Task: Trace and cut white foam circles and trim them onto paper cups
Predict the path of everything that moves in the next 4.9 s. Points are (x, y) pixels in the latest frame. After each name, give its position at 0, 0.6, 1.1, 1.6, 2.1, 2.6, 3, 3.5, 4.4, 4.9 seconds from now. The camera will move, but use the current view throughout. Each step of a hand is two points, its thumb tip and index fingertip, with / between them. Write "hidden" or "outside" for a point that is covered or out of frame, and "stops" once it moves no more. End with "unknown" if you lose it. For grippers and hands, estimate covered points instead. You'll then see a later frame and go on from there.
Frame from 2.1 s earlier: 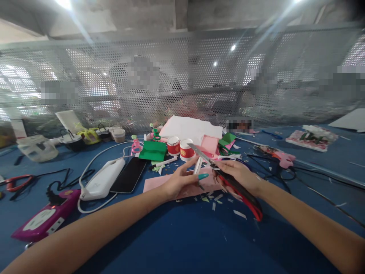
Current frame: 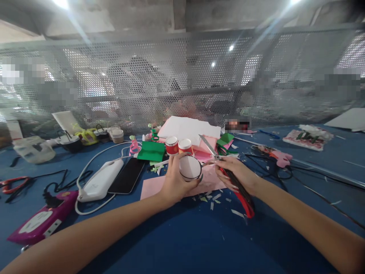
red and black scissors: (229, 175) (227, 173) (229, 173) (225, 179) (226, 180) (226, 181) (227, 183) stops
paper cup with white foam top: (189, 169) (195, 174) (195, 172) (191, 168) (192, 168) (194, 171) (196, 174) (199, 178) (197, 175) (199, 177)
left hand: (199, 178)/(188, 155) (202, 184)/(197, 155) (204, 183)/(195, 155) (201, 175)/(196, 159) (200, 174)/(198, 160) (204, 176)/(208, 165) (204, 180)/(209, 166) (209, 189)/(210, 173) (206, 184)/(208, 170) (209, 189)/(211, 175)
right hand: (213, 161)/(214, 168) (207, 171)/(208, 171) (212, 164)/(216, 167) (210, 176)/(215, 179) (211, 177)/(215, 180) (210, 179)/(212, 180) (210, 180)/(209, 182) (211, 183)/(211, 184) (210, 183)/(210, 183) (211, 185)/(212, 186)

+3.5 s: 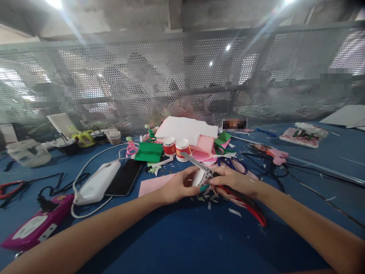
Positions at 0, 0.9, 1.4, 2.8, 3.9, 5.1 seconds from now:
left hand: (206, 189)/(207, 173) (202, 184)/(205, 170) (205, 189)/(207, 175) (204, 203)/(206, 173) (201, 195)/(202, 170) (203, 196)/(205, 172)

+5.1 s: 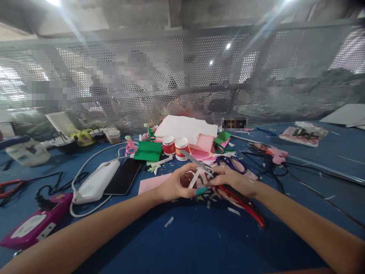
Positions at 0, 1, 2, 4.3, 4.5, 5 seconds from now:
red and black scissors: (223, 184) (221, 174) (223, 174) (211, 170) (211, 171) (210, 174)
paper cup with white foam top: (191, 180) (189, 169) (192, 170) hidden (186, 173) (186, 172)
left hand: (202, 195)/(204, 171) (200, 184)/(186, 153) (201, 185)/(188, 151) unknown
right hand: (209, 184)/(207, 183) (203, 172)/(205, 172) (204, 168)/(206, 170) (216, 171)/(214, 173) stops

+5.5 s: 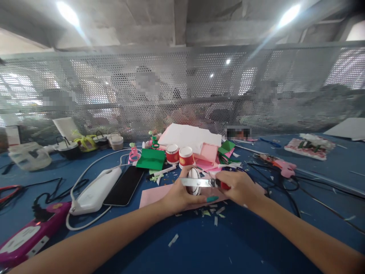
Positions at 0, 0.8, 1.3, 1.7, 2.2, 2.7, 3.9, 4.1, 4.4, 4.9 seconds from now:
left hand: (211, 202)/(202, 169) (210, 201)/(200, 173) (211, 200)/(203, 173) (210, 195)/(203, 171) (210, 200)/(200, 172) (211, 198)/(202, 175) (203, 190)/(194, 161) (205, 192)/(192, 159) (205, 189)/(191, 164) (211, 193)/(202, 167)
right hand: (222, 182)/(220, 185) (217, 182)/(213, 182) (222, 181)/(218, 183) (221, 183)/(217, 185) (222, 184)/(215, 184) (223, 182)/(212, 179) (222, 184)/(218, 185) stops

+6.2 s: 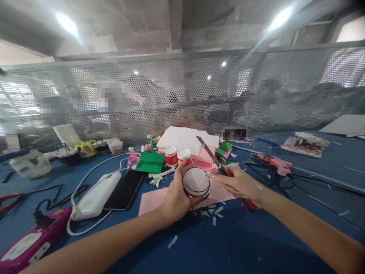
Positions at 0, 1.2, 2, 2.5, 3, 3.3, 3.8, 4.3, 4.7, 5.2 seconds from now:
red and black scissors: (225, 170) (225, 170) (229, 171) (229, 172) (225, 177) (223, 180) (223, 192) stops
paper cup with white foam top: (196, 183) (193, 181) (192, 177) (196, 179) (194, 180) (189, 176) (188, 179) stops
left hand: (206, 197)/(187, 162) (201, 191)/(188, 166) (200, 191)/(187, 161) (204, 194)/(191, 162) (204, 193)/(191, 162) (200, 186)/(190, 158) (194, 190)/(196, 166) unknown
right hand: (209, 176)/(212, 181) (211, 176)/(211, 179) (213, 170)/(215, 180) (208, 177)/(209, 178) unknown

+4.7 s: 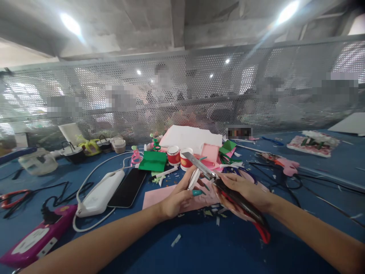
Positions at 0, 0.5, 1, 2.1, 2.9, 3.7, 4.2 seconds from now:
red and black scissors: (228, 193) (228, 193) (228, 194) (227, 195) (231, 181) (229, 185) (229, 185)
paper cup with white foam top: (191, 180) (191, 181) (191, 183) (193, 185) (197, 183) (199, 188) (201, 189)
left hand: (195, 192)/(203, 166) (194, 197)/(205, 170) (195, 199)/(206, 172) (195, 201)/(209, 176) (205, 194)/(201, 163) (208, 201)/(201, 167) (208, 202)/(201, 168)
right hand: (218, 178)/(213, 192) (218, 179)/(214, 189) (217, 179)/(217, 192) (217, 182)/(213, 190) (217, 173)/(209, 173) (212, 186)/(211, 186) (216, 191)/(210, 189)

